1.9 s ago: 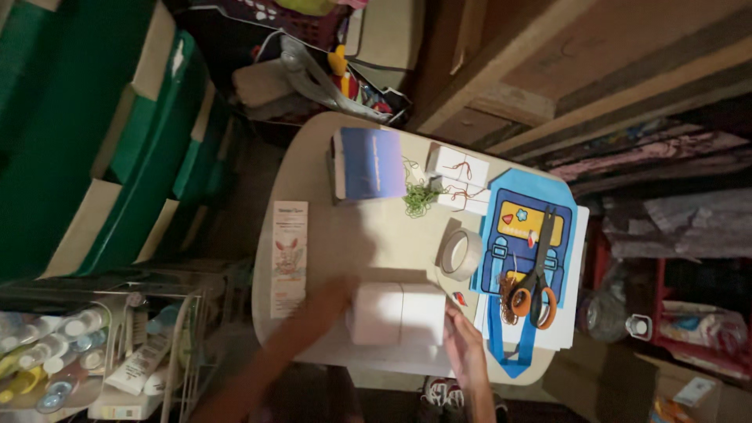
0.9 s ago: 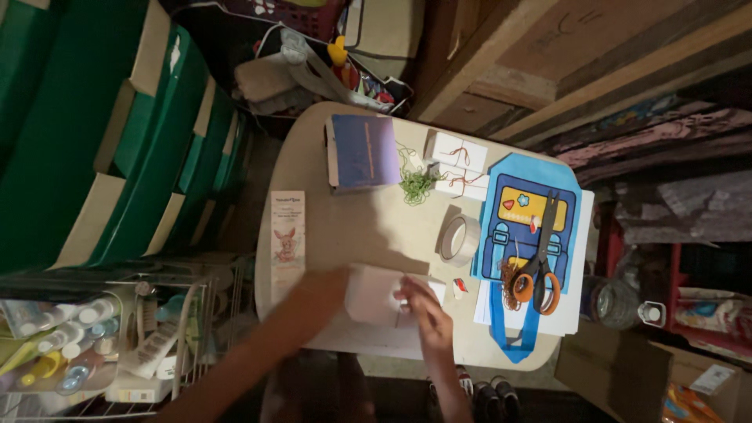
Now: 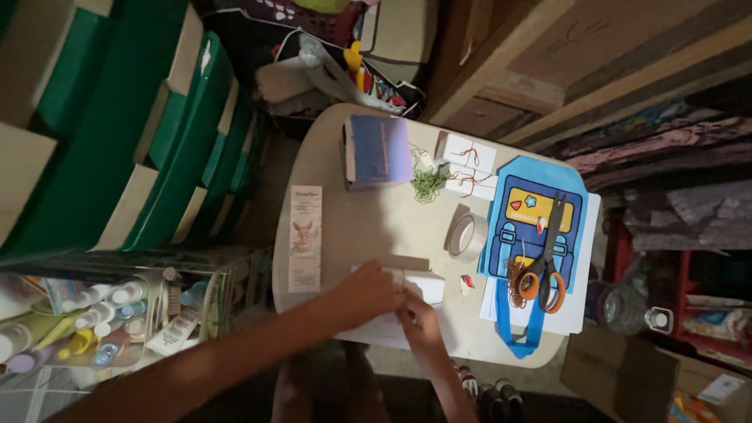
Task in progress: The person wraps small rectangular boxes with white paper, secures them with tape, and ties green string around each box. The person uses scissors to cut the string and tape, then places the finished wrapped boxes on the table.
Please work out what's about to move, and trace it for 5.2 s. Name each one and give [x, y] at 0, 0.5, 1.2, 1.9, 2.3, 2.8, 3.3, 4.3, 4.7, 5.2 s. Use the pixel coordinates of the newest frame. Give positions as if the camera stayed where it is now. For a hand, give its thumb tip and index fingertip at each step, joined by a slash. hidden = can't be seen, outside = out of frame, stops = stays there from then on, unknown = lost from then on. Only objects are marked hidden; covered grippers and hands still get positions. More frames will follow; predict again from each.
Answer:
white wrapped box with green string: [396, 296] [397, 295] [397, 291] [399, 294] [406, 300] [408, 302] [407, 304] [414, 300] stops
left hand: [390, 305]/[395, 306] [413, 296]/[429, 276] [384, 320]/[381, 290] [391, 287]/[391, 286] [396, 272]/[404, 270] [402, 270]/[403, 270] [414, 287]/[411, 286] [412, 299]/[409, 296] [419, 296]/[420, 291] [407, 290]/[406, 286]
right hand: [394, 305]/[386, 305] [398, 306]/[397, 313] [400, 303]/[394, 297] [404, 302]/[408, 303] [403, 325]/[407, 329] [406, 326]/[407, 329] [405, 329]/[406, 326] [404, 318]/[415, 315] [415, 313]/[415, 310] [409, 324]/[404, 327]

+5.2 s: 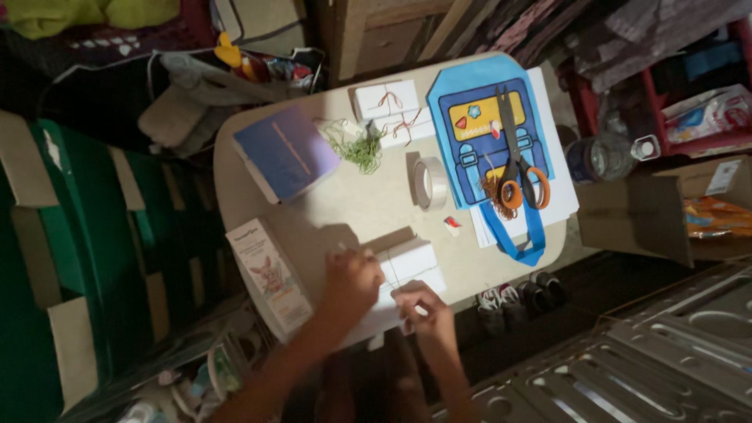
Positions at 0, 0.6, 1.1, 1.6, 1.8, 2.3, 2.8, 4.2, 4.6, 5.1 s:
right hand: [399, 303]/[395, 307] [395, 298]/[392, 293] [396, 283]/[392, 280] [395, 278]/[388, 267] [394, 276]/[390, 264] [393, 277]/[388, 270] [391, 279]/[385, 268] [391, 279]/[388, 272] [386, 284]/[382, 282] [382, 284]/[386, 276]

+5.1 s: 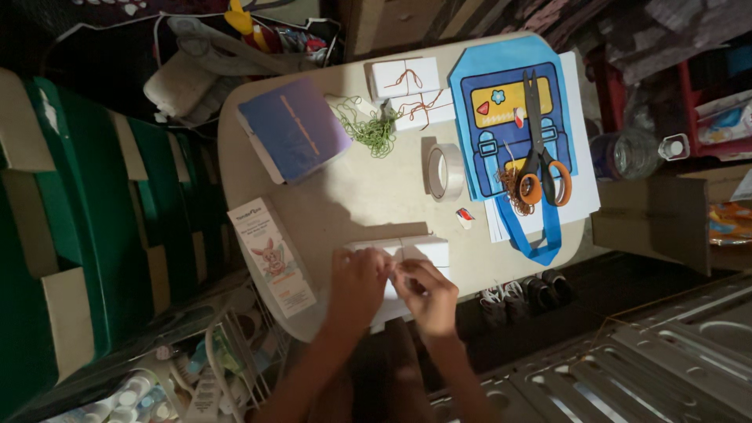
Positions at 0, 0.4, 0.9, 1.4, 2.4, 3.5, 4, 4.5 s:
white wrapped box with green string: [399, 269] [399, 269] [400, 271] [404, 269] [400, 272] [395, 252] [412, 194] [420, 167]
roll of clear tape: [444, 172] [444, 172] [444, 172] [444, 172] [444, 172] [444, 172] [512, 144] [526, 128]
left hand: [394, 265]/[381, 265] [388, 270]/[376, 265] [396, 273]/[396, 271] [395, 267]/[396, 257] [403, 254]/[408, 244] [369, 284]/[372, 216] [390, 230]/[381, 170] [404, 176]/[395, 125]
right hand: [397, 274]/[401, 266] [396, 280]/[401, 277] [401, 281]/[402, 280] [412, 277]/[414, 270] [408, 317]/[460, 282] [420, 279]/[434, 223] [496, 170]/[504, 159] [515, 151]/[524, 135]

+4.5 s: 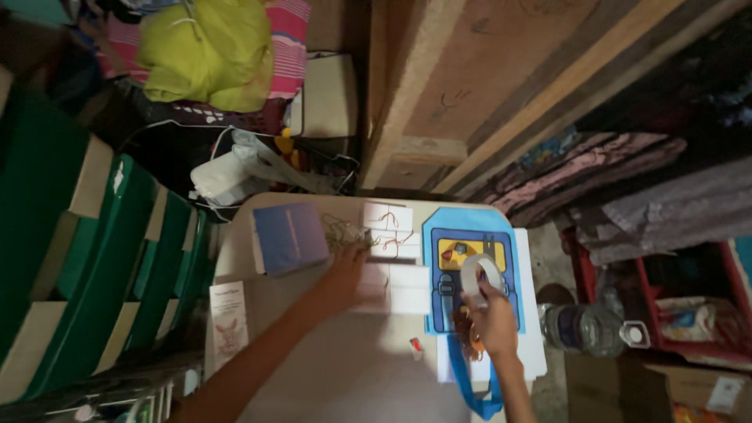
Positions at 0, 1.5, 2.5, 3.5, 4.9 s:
roll of clear tape: [481, 277] [464, 266] stops
slim carton with rabbit picture: [229, 329] [274, 360] [286, 342] [286, 342] [293, 350]
blue-purple box: [290, 237] [290, 237] [270, 212] [276, 220] [276, 220]
white sheet of paper: [529, 323] [529, 323] [529, 323] [543, 317] [617, 329]
left hand: [366, 293]/[369, 249] [291, 358]/[259, 346] [255, 212]/[243, 203] [262, 324]/[249, 307] [313, 358]/[268, 334]
right hand: [466, 294]/[476, 283] [316, 301]/[348, 243] [291, 239]/[299, 220] [549, 322]/[553, 320] [684, 387]/[677, 362]

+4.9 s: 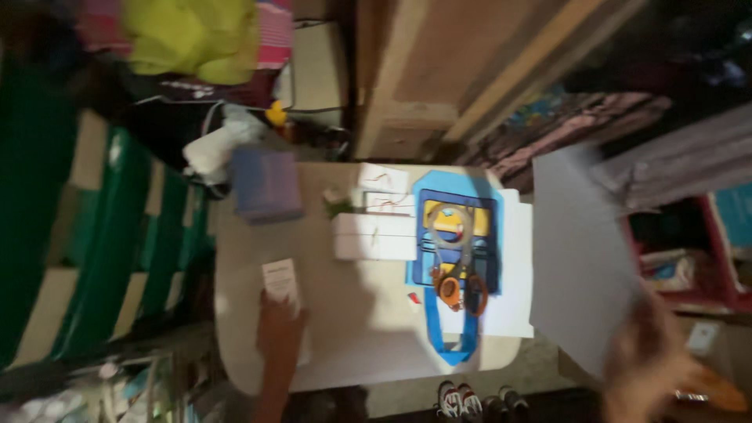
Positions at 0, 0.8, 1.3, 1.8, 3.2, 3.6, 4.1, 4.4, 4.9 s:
slim carton with rabbit picture: [284, 308] [236, 349] [268, 335] [268, 335] [248, 335] [266, 332] [314, 320] [324, 317] [324, 304]
white sheet of paper: [584, 264] [282, 337] [278, 341] [268, 338] [240, 341] [266, 339] [316, 328] [326, 325] [330, 308]
left hand: [303, 314]/[259, 294] [260, 365]/[212, 336] [291, 337]/[249, 310] [245, 335]/[211, 329] [269, 312]/[248, 313] [276, 311]/[257, 313] [302, 311]/[309, 319] [311, 307]/[310, 320] [302, 328]/[302, 331]
right hand: [645, 314]/[640, 293] [342, 347]/[344, 335] [338, 347]/[339, 338] [316, 338]/[321, 327] [235, 398]/[246, 361] [327, 407]/[343, 396] [399, 317]/[398, 304] [417, 319]/[420, 305] [447, 247]/[448, 237]

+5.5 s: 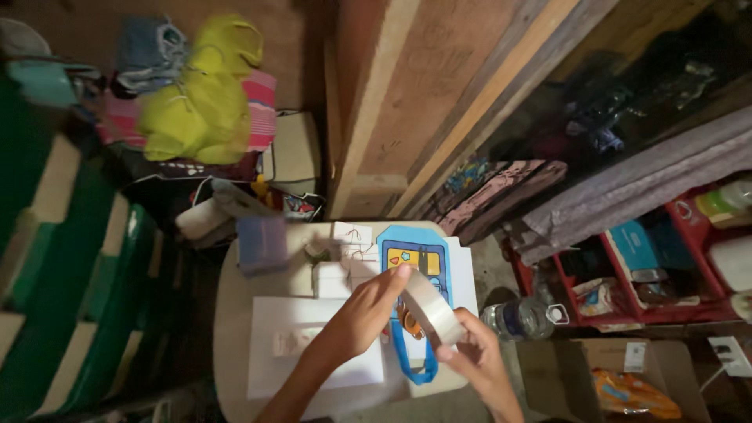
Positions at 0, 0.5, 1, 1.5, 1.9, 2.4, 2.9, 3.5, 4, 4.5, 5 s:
roll of clear tape: [430, 308] [447, 311] [455, 308] [417, 319] [386, 343] [383, 352] [397, 343] [398, 352] [394, 342] [394, 348] hidden
orange-handled scissors: [423, 303] [423, 303] [423, 303] [423, 303] [423, 303] [423, 303] [430, 298] [453, 291] [479, 352] [445, 337] [448, 334]
left hand: [401, 284]/[411, 254] [468, 371]/[450, 306] [436, 356]/[437, 344] [378, 293]/[378, 289] [359, 304]/[366, 295] [390, 303]/[397, 302] [398, 312]/[406, 310] [399, 316]/[409, 313] [405, 313]/[408, 314] [402, 316]/[410, 312] [383, 326]/[379, 285]
right hand: [439, 352]/[436, 330] [444, 362]/[453, 332] [448, 380]/[455, 343] [420, 321]/[417, 336] [395, 344]/[387, 349] [414, 334]/[414, 330] [427, 311]/[431, 308] [453, 319]/[452, 305] [493, 398]/[494, 344] [460, 364]/[460, 329] [464, 356]/[469, 337]

